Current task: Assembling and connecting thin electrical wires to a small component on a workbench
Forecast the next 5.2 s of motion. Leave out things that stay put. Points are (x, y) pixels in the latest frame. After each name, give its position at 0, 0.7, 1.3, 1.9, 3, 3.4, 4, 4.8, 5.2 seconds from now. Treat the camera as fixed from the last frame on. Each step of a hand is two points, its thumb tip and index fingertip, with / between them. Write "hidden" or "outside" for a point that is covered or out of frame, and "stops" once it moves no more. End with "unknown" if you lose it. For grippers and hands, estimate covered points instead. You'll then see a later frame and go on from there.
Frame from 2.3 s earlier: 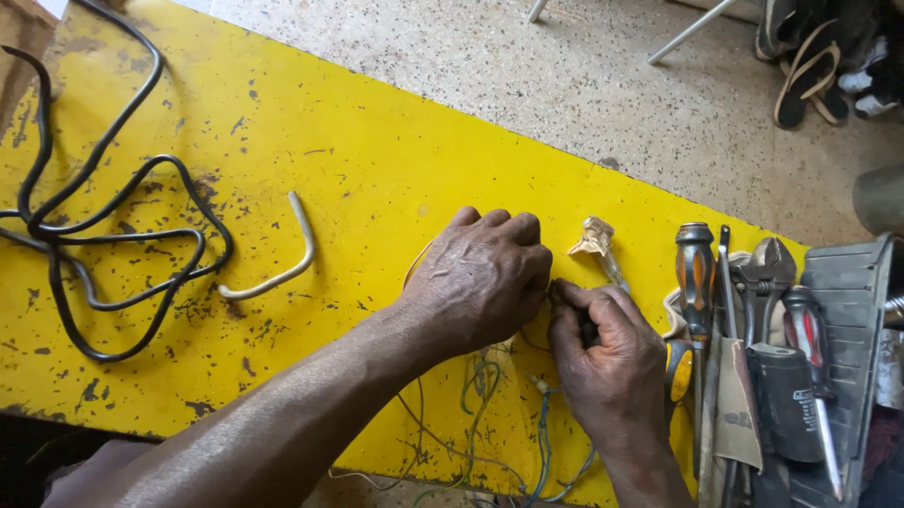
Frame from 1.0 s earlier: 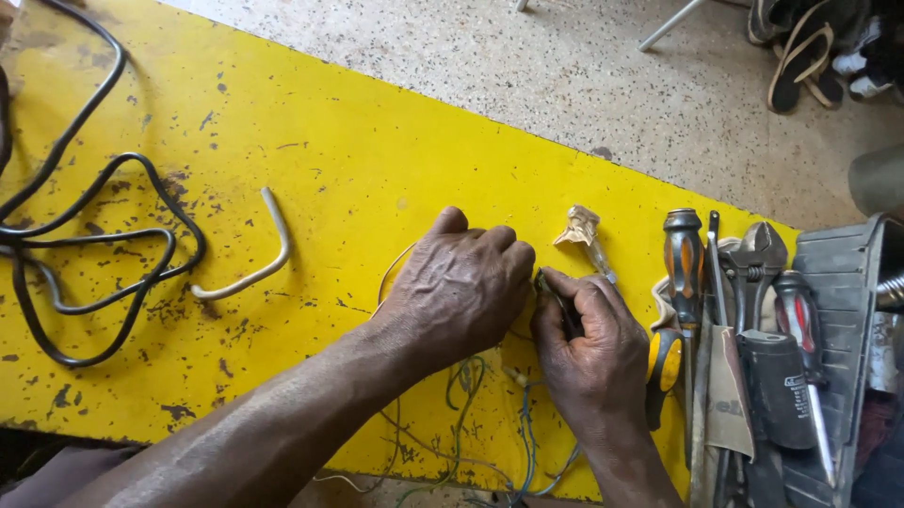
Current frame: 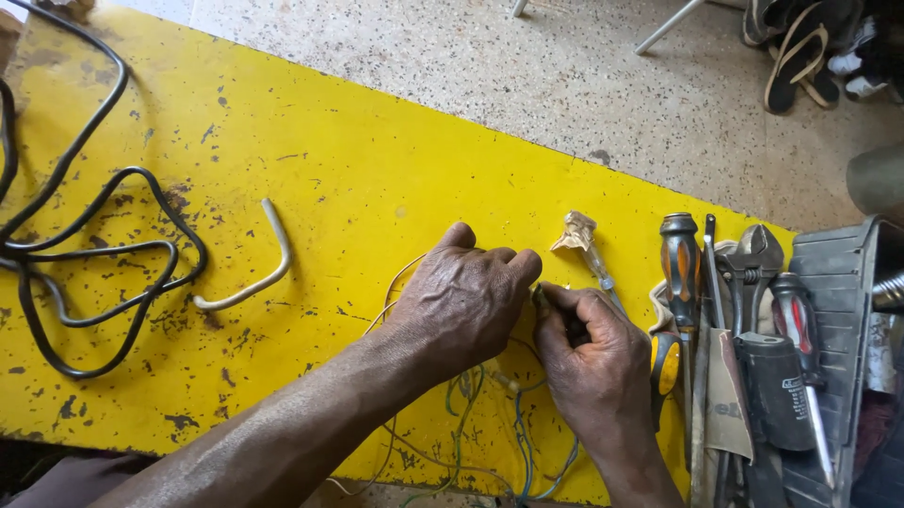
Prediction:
small metal cutting blade: (551, 305) (550, 296) (547, 296) (543, 297) (575, 303) (587, 310) (583, 312) (587, 302) (584, 309)
left hand: (502, 298)/(510, 291) (504, 297)/(504, 298) (504, 300)/(503, 296) (503, 298)/(505, 294) (541, 284)/(543, 275) (538, 288)/(534, 277) (524, 298)/(531, 297) (554, 307)/(541, 297) (553, 279)/(532, 273)
right hand: (546, 312)/(541, 293) (549, 307)/(551, 289) (544, 307)/(546, 289) (542, 311)/(544, 293) (549, 306)/(549, 283) (556, 311)/(552, 293) (554, 314)/(549, 308) (570, 301)/(564, 293) (559, 312)/(555, 303)

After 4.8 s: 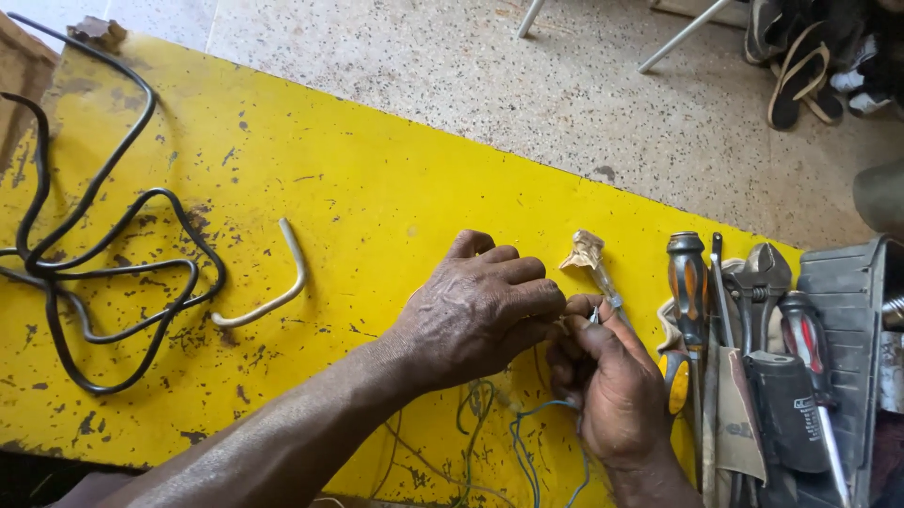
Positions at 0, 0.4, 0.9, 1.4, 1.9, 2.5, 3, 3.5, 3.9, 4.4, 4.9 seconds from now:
small metal cutting blade: (595, 317) (591, 325) (625, 332) (622, 329) (618, 335) (601, 324) (606, 327) (601, 338) (588, 338) (609, 328) (624, 325)
left hand: (563, 323)/(549, 314) (561, 296)/(540, 290) (556, 307)/(558, 301) (550, 294)/(551, 299) (559, 295)/(559, 290) (550, 299)/(552, 300) (561, 286)/(555, 295) (557, 290)/(568, 267) (551, 287)/(561, 278) (569, 279)/(577, 298) (575, 283)/(575, 303)
right hand: (577, 317)/(571, 308) (567, 327)/(562, 318) (579, 308)/(578, 291) (577, 306)/(567, 287) (560, 311)/(561, 288) (569, 311)/(559, 310) (580, 304)/(575, 301) (570, 305)/(570, 293) (555, 308)/(561, 304) (583, 309)/(575, 305) (596, 313)/(586, 314)

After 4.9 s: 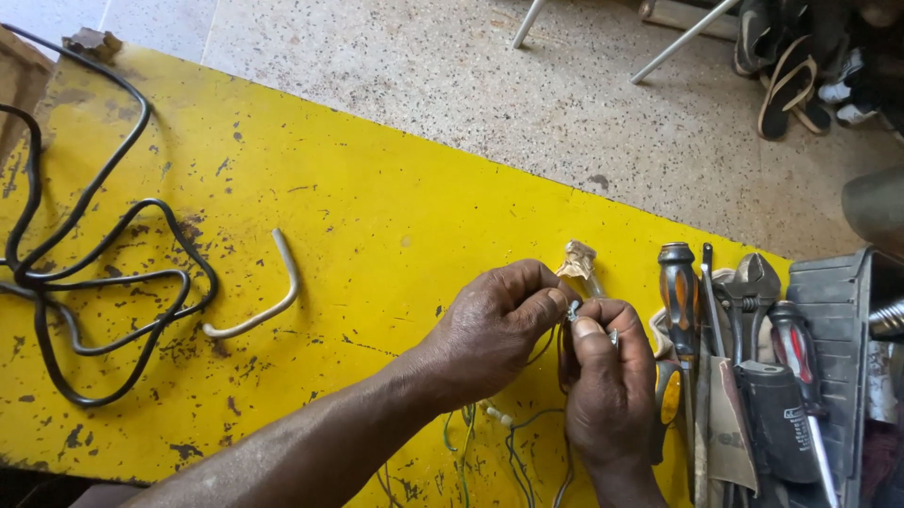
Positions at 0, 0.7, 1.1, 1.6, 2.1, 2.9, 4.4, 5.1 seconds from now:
bundle of thin colored wires with small connector: (497, 415) (490, 411) (487, 411) (490, 410) (488, 412) (489, 425) (482, 416) (478, 416)
small metal cutting blade: (612, 339) (592, 348) (592, 348) (591, 350) (605, 346) (593, 341) (548, 321) (548, 327)
left hand: (562, 297)/(562, 317) (552, 295)/(554, 306) (550, 294)/(553, 313) (546, 293)/(540, 315) (557, 297)/(550, 316) (535, 338)/(542, 306) (513, 318)/(508, 321) (508, 326)/(514, 325)
right hand: (584, 326)/(575, 327) (556, 327)/(551, 336) (551, 328)/(557, 320) (567, 327)/(560, 323) (574, 327)/(566, 330) (554, 313)/(546, 325) (550, 330)/(545, 313) (537, 347)/(546, 311)

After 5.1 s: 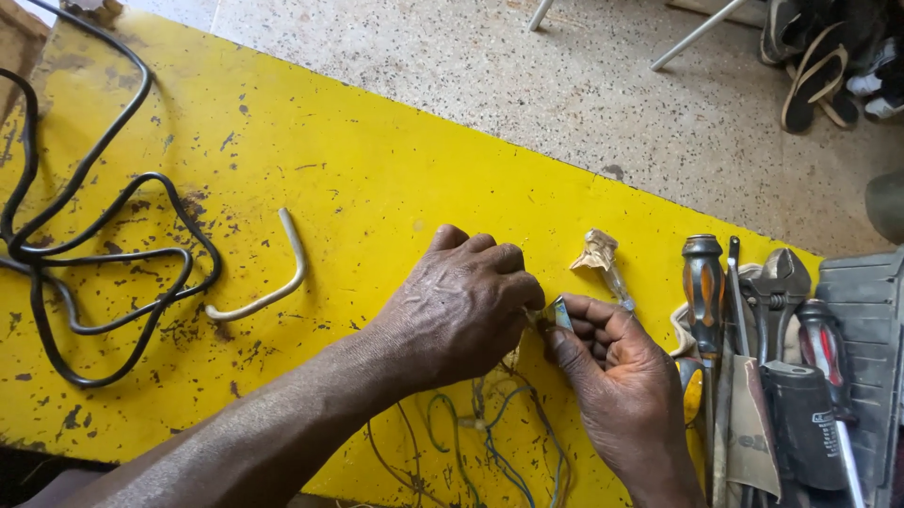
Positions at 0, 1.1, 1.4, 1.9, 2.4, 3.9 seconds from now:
small metal cutting blade: (562, 316) (548, 316) (547, 316) (544, 317) (545, 320) (545, 327)
left hand: (522, 314)/(528, 313) (525, 306)/(519, 309) (522, 305)/(519, 309) (514, 307)/(517, 309) (518, 304)/(508, 308) (523, 311)/(503, 316)
right hand: (551, 336)/(560, 300) (547, 329)/(552, 317) (549, 331)/(552, 318) (550, 331)/(551, 320) (553, 334)/(548, 320) (550, 343)/(548, 329)

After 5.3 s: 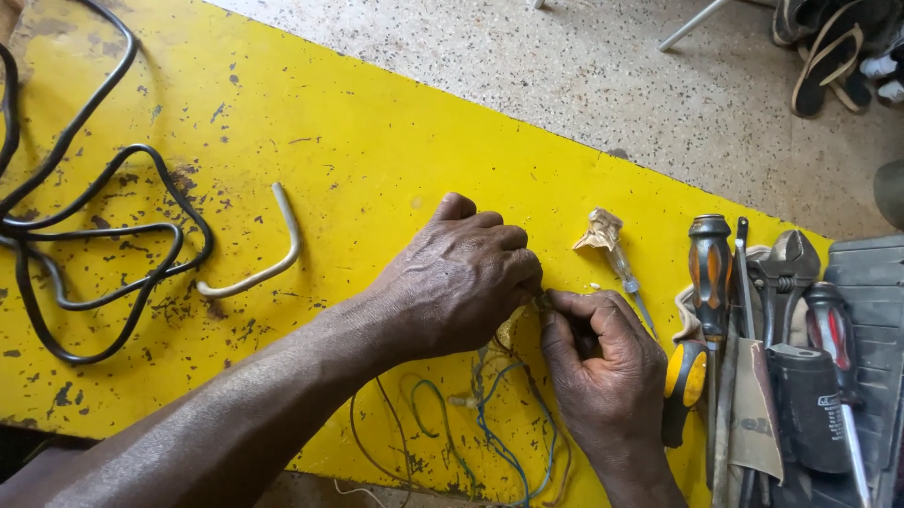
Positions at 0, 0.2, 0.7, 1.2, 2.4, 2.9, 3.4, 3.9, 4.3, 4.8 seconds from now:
bundle of thin colored wires with small connector: (480, 388) (481, 390) (478, 394) (474, 394) (488, 387) (490, 392) (504, 391) (504, 391) (496, 392) (505, 395)
small metal cutting blade: (547, 303) (546, 304) (545, 310) (541, 312) (597, 314) (603, 313) (609, 313) (615, 313) (607, 309) (609, 304)
left hand: (530, 288)/(513, 294) (527, 291)/(515, 295) (523, 293)/(511, 298) (516, 292)/(508, 299) (553, 289)/(538, 291) (556, 307)/(550, 306) (561, 291)/(561, 294) (561, 281)/(562, 266) (560, 287)/(551, 265) (559, 296)/(560, 268)
right hand: (553, 313)/(552, 304) (553, 316)/(550, 306) (552, 322)/(550, 314) (552, 329)/(549, 319) (563, 305)/(553, 302) (567, 306)/(554, 319) (585, 293)/(594, 315) (578, 293)/(571, 289) (569, 294)/(562, 290) (574, 294)/(570, 290)

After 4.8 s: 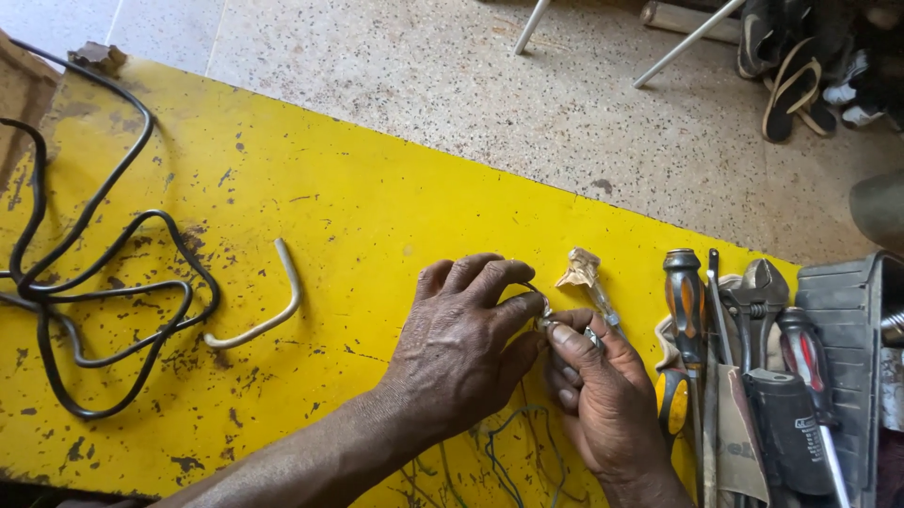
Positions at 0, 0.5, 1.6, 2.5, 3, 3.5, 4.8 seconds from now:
bundle of thin colored wires with small connector: (497, 430) (506, 441) (499, 426) (476, 428) (474, 426) (482, 435) (505, 440)
small metal cutting blade: (592, 337) (594, 335) (607, 337) (612, 344) (617, 347) (619, 351) (601, 365)
left hand: (542, 334)/(542, 307) (542, 330)/(534, 321) (558, 345)/(531, 321) (537, 312)/(548, 306) (552, 314)/(557, 335) (559, 318)/(554, 325) (545, 322)/(537, 329)
right hand: (558, 329)/(555, 325) (560, 329)/(557, 322) (577, 316)/(564, 312) (570, 323)/(562, 301) (581, 330)/(572, 318) (580, 328)/(567, 303) (560, 334)/(555, 334)

